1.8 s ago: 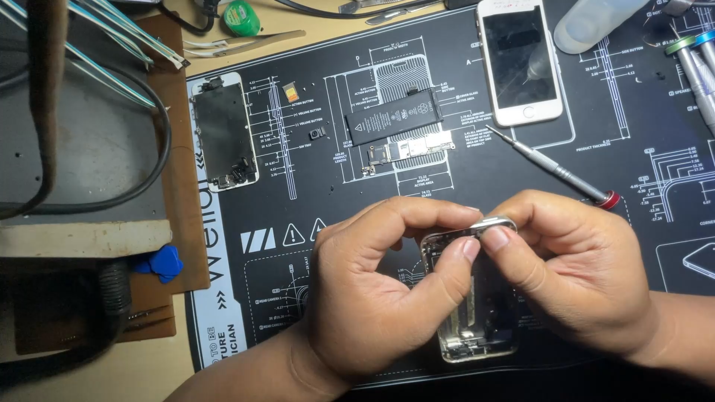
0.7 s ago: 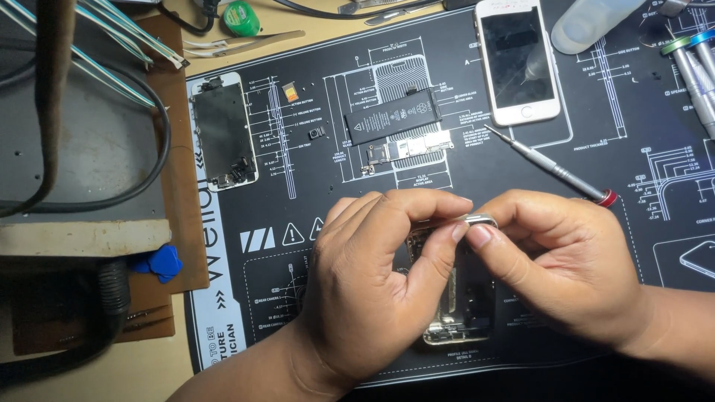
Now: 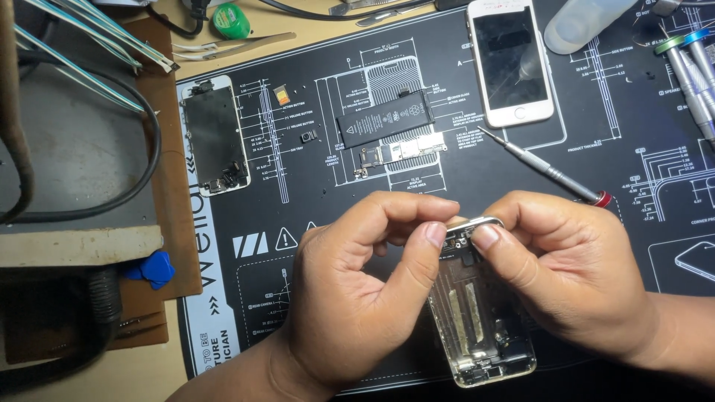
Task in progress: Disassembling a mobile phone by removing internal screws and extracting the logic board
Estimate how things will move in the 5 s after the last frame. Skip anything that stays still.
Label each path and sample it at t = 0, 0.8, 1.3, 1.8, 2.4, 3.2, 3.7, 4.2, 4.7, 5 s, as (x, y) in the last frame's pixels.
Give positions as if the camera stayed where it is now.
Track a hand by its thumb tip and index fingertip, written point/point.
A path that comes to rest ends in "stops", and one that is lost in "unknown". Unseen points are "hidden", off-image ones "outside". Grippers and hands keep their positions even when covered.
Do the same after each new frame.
open metal phone housing: (478, 301) (453, 298) (449, 297) (457, 290) (452, 285) (460, 282) (469, 296) stops
tiny metal phone part: hidden hidden hidden hidden hidden (419, 207) (438, 239) (429, 233) hidden hidden
left hand: (439, 228)/(449, 212) (454, 238)/(453, 231) (445, 236)/(446, 230) (440, 225)/(444, 218) (385, 219)/(380, 209) (422, 223)/(414, 193) (437, 260)/(429, 230) (430, 248)/(431, 222) (436, 249)/(448, 227) (437, 242)/(454, 226)
right hand: (482, 234)/(480, 259) (477, 245)/(459, 258) (472, 243)/(451, 249) (460, 229)/(446, 243) (458, 228)/(446, 241) (474, 223)/(457, 230) (481, 246)/(454, 247) (477, 246)/(450, 245) (475, 248)/(456, 251) (475, 247)/(456, 250)

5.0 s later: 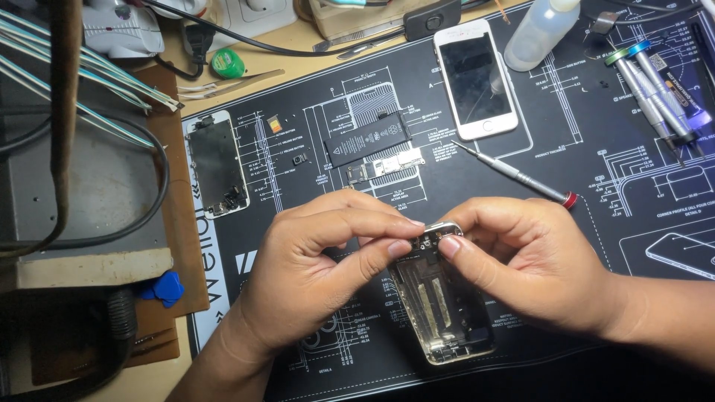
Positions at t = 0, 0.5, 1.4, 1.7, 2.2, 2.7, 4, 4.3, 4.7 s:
open metal phone housing: (440, 294) (438, 300) (427, 293) (428, 291) (430, 290) (425, 280) (408, 267) (421, 274) (418, 267)
tiny metal phone part: hidden hidden (376, 198) (375, 198) (389, 216) hidden hidden hidden hidden
left hand: (406, 246)/(418, 231) (398, 239)/(410, 228) (374, 206)/(379, 189) (369, 205)/(393, 182) (389, 224)/(395, 203) (369, 210)/(367, 202) (414, 210)/(411, 198) (422, 219)/(421, 206) (415, 222)/(414, 209)
right hand: (445, 249)/(431, 253) (435, 236)/(419, 248) (430, 241)/(398, 237) (430, 239)/(399, 240) (432, 237)/(403, 238) (430, 235)/(403, 231) (430, 230)/(406, 218) (435, 223)/(415, 221) (433, 228)/(409, 221)

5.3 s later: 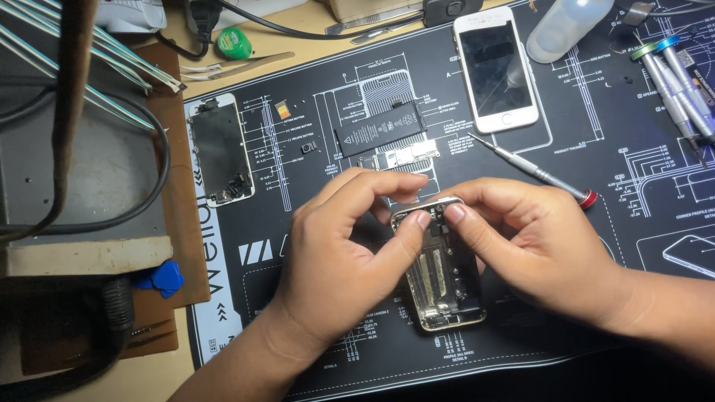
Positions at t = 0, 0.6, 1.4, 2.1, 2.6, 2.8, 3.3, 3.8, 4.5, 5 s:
open metal phone housing: (439, 265) (441, 270) (440, 275) (438, 281) (436, 285) (439, 286) (436, 281) (430, 281) stops
left hand: (417, 218)/(424, 187) (424, 215)/(427, 217) (420, 217)/(415, 227) (419, 232)/(423, 226) (416, 235)/(423, 226) (418, 232)/(426, 225) (416, 225)/(424, 218) (413, 224)/(427, 216) (417, 228)/(424, 224) (412, 224)/(419, 220)
right hand: (452, 217)/(425, 210) (438, 217)/(419, 216) (438, 217)/(421, 222) (437, 230)/(420, 237) (432, 237)/(418, 242) (433, 232)/(418, 238) (436, 228)/(418, 235) (438, 228)/(408, 230) (438, 228)/(403, 222) (436, 228)/(402, 218)

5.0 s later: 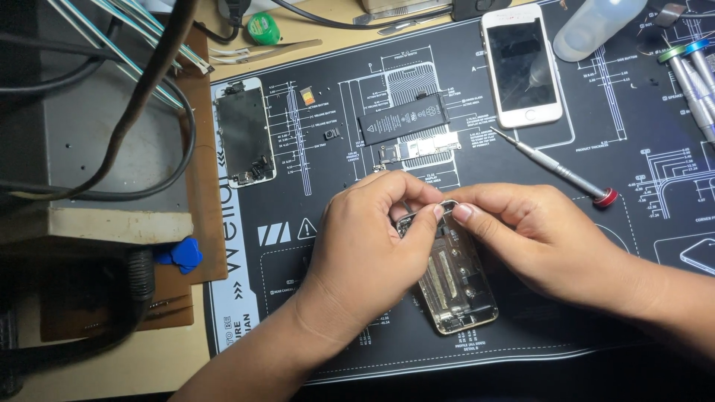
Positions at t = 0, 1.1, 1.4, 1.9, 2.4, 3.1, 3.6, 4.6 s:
open metal phone housing: (448, 268) (457, 263) (464, 262) (479, 265) (498, 269) (512, 295) (506, 268) (511, 267)
left hand: (435, 209)/(441, 206) (428, 208)/(438, 195) (429, 205)/(442, 196) (433, 213)/(449, 197) (436, 230)/(439, 207) (422, 258)/(417, 284) (431, 259)/(426, 273) (430, 258)/(420, 279)
right hand: (458, 214)/(423, 205) (457, 223)/(433, 202) (458, 217)/(433, 194) (455, 217)/(450, 211) (458, 224)/(446, 232) (459, 256)/(476, 262) (492, 312)/(456, 242) (546, 156)/(540, 152)

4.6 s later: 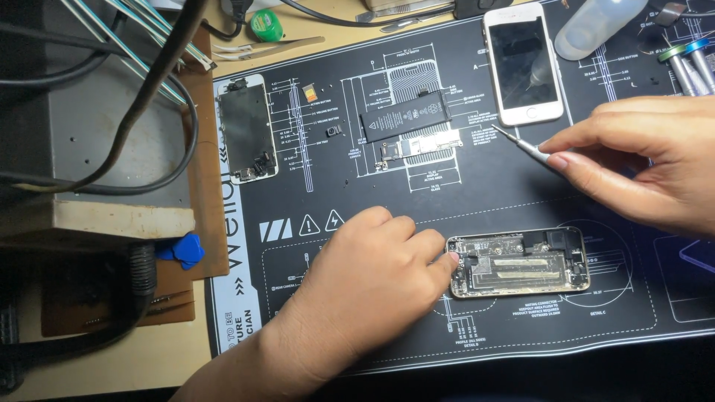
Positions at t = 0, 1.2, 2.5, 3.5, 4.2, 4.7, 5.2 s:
left hand: (434, 255)/(424, 276) (427, 259)/(432, 267) (447, 247)/(447, 239) (304, 124)/(304, 141) (329, 173)/(333, 178) (341, 185)/(344, 189) (293, 194)/(298, 188)
right hand: (550, 154)/(544, 150) (487, 268)/(459, 251) (486, 271)/(449, 254) (513, 211)/(494, 195) (529, 181)/(516, 167) (531, 172)/(518, 161) (533, 175)/(519, 164)

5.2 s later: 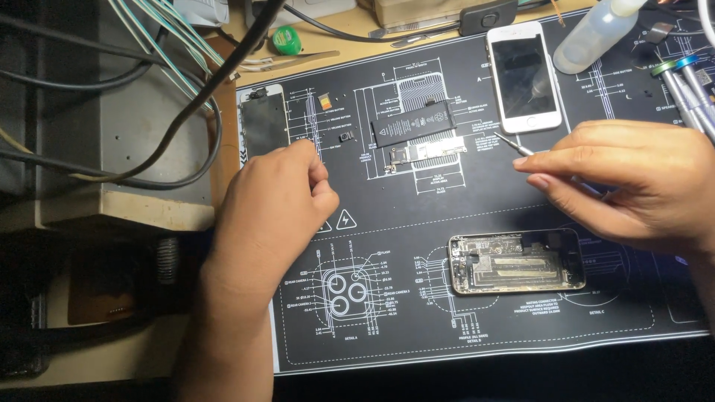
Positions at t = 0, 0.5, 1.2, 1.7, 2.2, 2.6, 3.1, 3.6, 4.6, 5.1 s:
silver screwdriver with red cap: (555, 170) (555, 170) (555, 170) (555, 170) (555, 170) (555, 170) (555, 170) (540, 156) (431, 176) (451, 174)
left hand: (309, 193)/(313, 189) (320, 196)/(342, 207) (339, 174)/(352, 174) (364, 182)/(368, 186) (341, 186)/(343, 189) (375, 193)/(373, 198) (377, 194)/(370, 200) (359, 200)/(356, 207) (360, 202)/(355, 203) (383, 209)/(386, 205)
right hand: (531, 178)/(519, 167) (528, 184)/(516, 171) (527, 187)/(515, 174) (534, 181)/(516, 169) (534, 171)/(524, 162) (541, 155)/(548, 156) (605, 115)/(616, 122) (548, 175)/(553, 162) (455, 181)/(444, 170) (470, 187)/(466, 179)

